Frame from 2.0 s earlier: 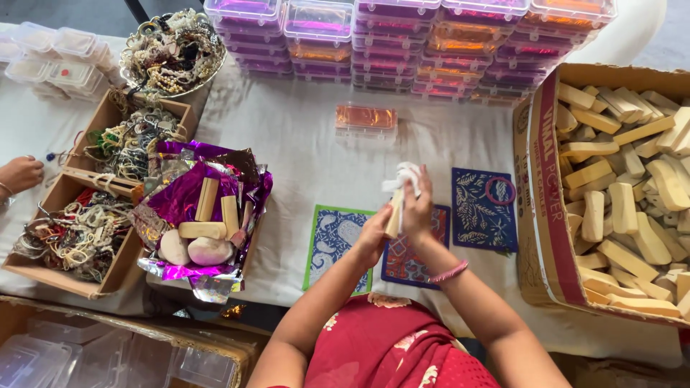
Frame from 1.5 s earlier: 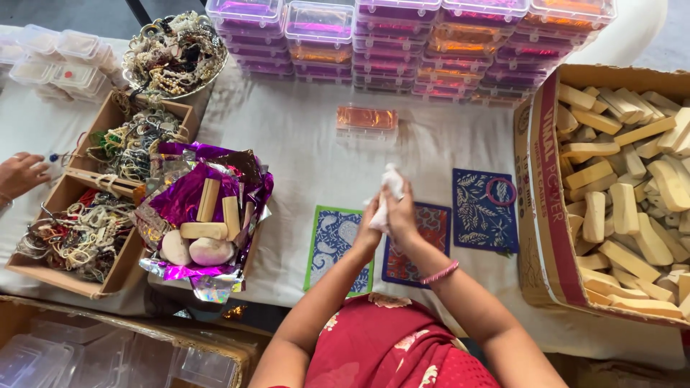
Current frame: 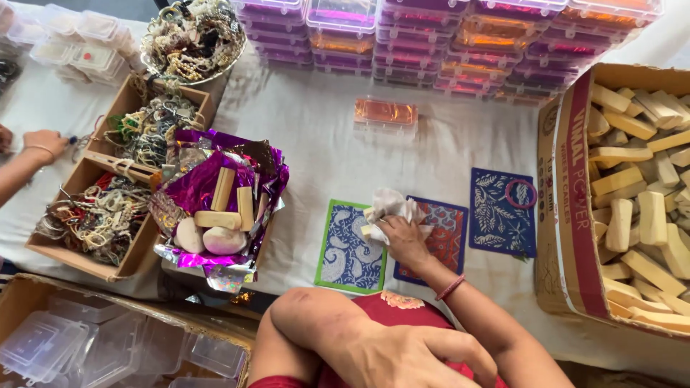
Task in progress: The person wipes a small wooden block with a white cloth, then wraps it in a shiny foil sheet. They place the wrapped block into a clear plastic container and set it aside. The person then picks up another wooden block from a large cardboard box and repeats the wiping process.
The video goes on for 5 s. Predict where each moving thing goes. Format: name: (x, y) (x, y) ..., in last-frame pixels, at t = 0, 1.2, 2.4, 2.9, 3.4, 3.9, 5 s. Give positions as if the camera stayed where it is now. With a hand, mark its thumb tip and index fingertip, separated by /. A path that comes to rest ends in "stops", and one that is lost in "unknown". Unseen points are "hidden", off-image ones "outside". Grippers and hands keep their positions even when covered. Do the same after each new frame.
white cloth: (395, 208) (410, 194) (412, 199) (391, 262) (400, 244) (403, 238) (414, 210)
small pale wooden block: hidden hidden (368, 187) (368, 187) hidden hidden (401, 238)
small pale wooden block: (374, 232) (370, 231) hidden (358, 172) hidden hidden (409, 255)
left hand: outside (404, 199)/(414, 197) (406, 204)/(416, 192) (362, 167)/(352, 161) (369, 193)/(375, 176) (386, 207)/(386, 178) (402, 205)/(417, 197)
right hand: (381, 240)/(378, 222) (406, 204)/(411, 183) (413, 195)/(434, 168) (388, 257)/(375, 242) (394, 236)/(395, 227) (398, 222)/(394, 219) (418, 202)/(415, 189)

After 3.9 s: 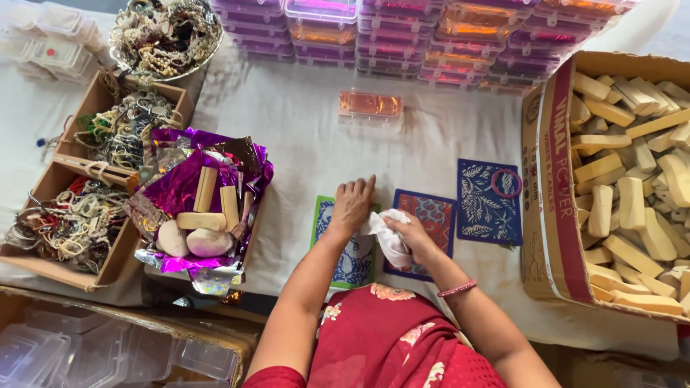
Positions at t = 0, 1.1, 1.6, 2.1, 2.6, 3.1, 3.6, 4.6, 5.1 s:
white cloth: (391, 235) (402, 207) (396, 208) (401, 209) (402, 194) (399, 197) (388, 213) (420, 223) (412, 181)
small pale wooden block: hidden (391, 236) (391, 234) (392, 232) (387, 229) (379, 211) (370, 192) hidden hidden
small pale wooden block: hidden (399, 253) hidden hidden hidden hidden (379, 195) hidden hidden
left hand: (374, 205)/(373, 175) (390, 202)/(404, 194) (387, 205)/(406, 202) (394, 201)/(410, 199) (386, 195)/(403, 192) (391, 204)/(395, 197) (370, 189)/(393, 190) (402, 217)/(401, 227) (384, 206)/(393, 191)
right hand: (386, 220)/(382, 216) (405, 199)/(403, 186) (391, 208)/(391, 195) (394, 190)/(394, 183) (397, 183)/(398, 172) (384, 198)/(388, 187) (374, 237)/(374, 225) (390, 207)/(381, 212) (383, 201)/(381, 181)

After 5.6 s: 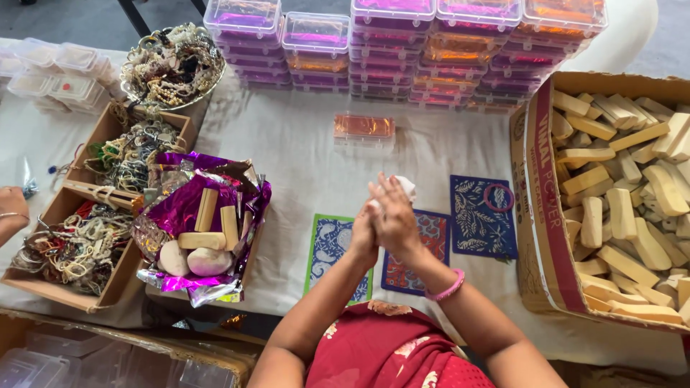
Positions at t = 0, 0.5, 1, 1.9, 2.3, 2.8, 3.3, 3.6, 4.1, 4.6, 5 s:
white cloth: (401, 189) (400, 226) (413, 195) (409, 221) (402, 208) (396, 203) (410, 226) (388, 211) (402, 194) (402, 203) (395, 227)
small pale wooden block: hidden (371, 208) (374, 208) (379, 207) (387, 219) (384, 228) hidden hidden hidden (394, 222) (378, 201)
small pale wooden block: hidden (374, 203) (377, 203) (382, 202) (394, 219) hidden hidden hidden hidden (401, 223) (388, 201)
left hand: (372, 199)/(385, 185) (365, 203)/(344, 190) (382, 207)/(394, 194) (374, 199)/(367, 190) (382, 202)/(385, 184) (387, 212)/(395, 192) (392, 222)/(402, 221) (382, 206)/(385, 199) (390, 211)/(396, 200) (398, 213)/(404, 200) (378, 201)/(361, 176)
right hand: (370, 206)/(372, 185) (389, 222)/(386, 204) (376, 215)/(378, 193) (406, 206)/(412, 196) (395, 192)/(387, 183) (395, 179)/(392, 172) (385, 196)/(379, 196) (387, 202)/(382, 192) (387, 195)/(396, 187) (408, 183)/(392, 191) (384, 228)/(390, 208)

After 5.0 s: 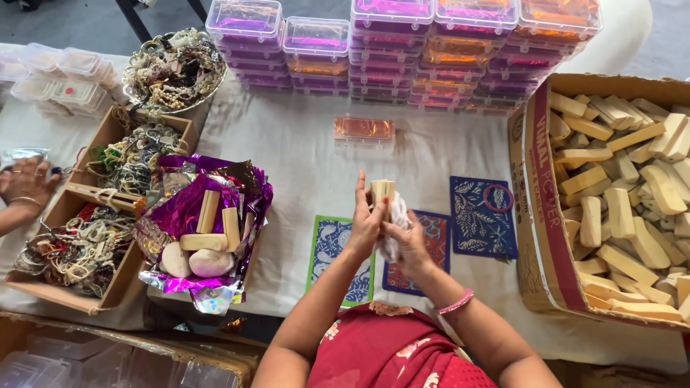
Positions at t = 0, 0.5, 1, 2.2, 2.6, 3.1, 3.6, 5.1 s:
white cloth: (395, 223) (406, 205) (412, 208) (418, 212) (410, 200) (413, 196) (392, 224) (379, 212)
small pale wooden block: (378, 197) (393, 228) (382, 226) (398, 213) (395, 224) (393, 222) (374, 197) (373, 190)
small pale wooden block: (388, 197) (391, 221) (380, 221) hidden (400, 228) (398, 227) (381, 195) (381, 190)
left hand: (378, 197)/(361, 172) (385, 236)/(383, 210) (385, 236)/(366, 199) (398, 227)/(394, 208) (393, 223)/(399, 221) (388, 224)/(396, 223) (388, 202)/(372, 182) (366, 191)/(381, 189)
right hand: (384, 224)/(390, 204) (411, 216)/(401, 195) (394, 213)/(401, 206) (420, 211)/(423, 198) (423, 189)/(419, 188) (414, 189)/(415, 186) (395, 212)/(388, 206) (357, 256)/(352, 232)

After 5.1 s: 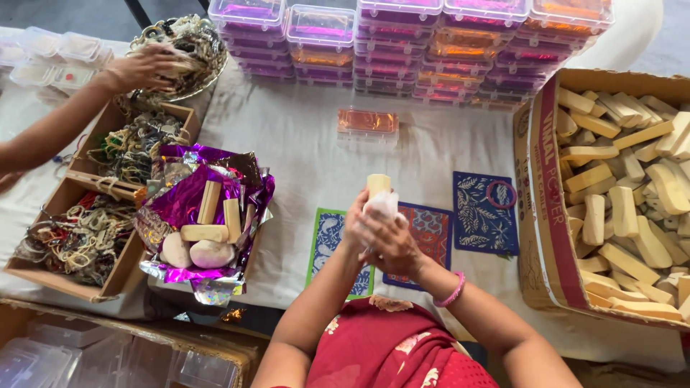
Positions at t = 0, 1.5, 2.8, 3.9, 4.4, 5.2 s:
white cloth: (382, 210) (422, 176) (434, 172) (403, 196) (385, 205) (405, 196)
small pale wooden block: (376, 188) (414, 211) (406, 206) (406, 236) (403, 235) (396, 233)
small pale wooden block: (384, 188) (420, 214) (412, 209) hidden hidden hidden
left hand: (368, 188)/(384, 186) (416, 211)/(418, 193) (406, 208)/(412, 190) (401, 220)/(408, 212) (377, 198)/(392, 190) (397, 201)/(396, 185)
right hand: (359, 253)/(355, 229) (432, 170)/(419, 165) (429, 181)/(426, 176) (400, 195)/(407, 186) (385, 218)/(384, 195) (407, 201)/(404, 180)

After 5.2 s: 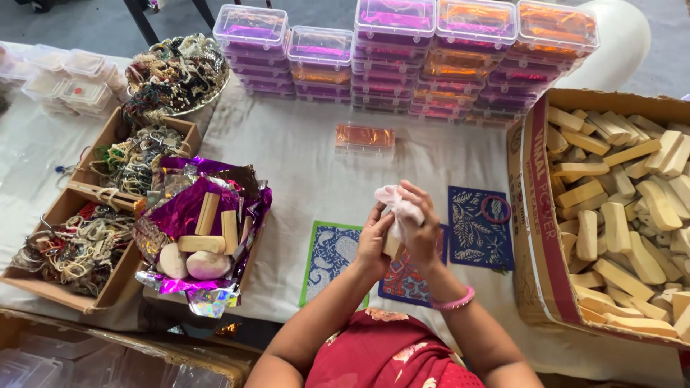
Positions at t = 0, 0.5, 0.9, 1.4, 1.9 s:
white cloth: (400, 207) (413, 223) (395, 194) (383, 203) (380, 215)
small pale wooden block: (391, 244) hidden hidden hidden (368, 202)
left hand: (392, 213)/(391, 197) (412, 240)/(408, 226) (393, 218)/(393, 195) (376, 211)/(389, 195) (364, 203)/(366, 188)
right hand: (402, 212)/(399, 191) (402, 207)/(386, 216) (398, 215)/(400, 191) (359, 235)/(358, 214) (376, 225)/(384, 203)

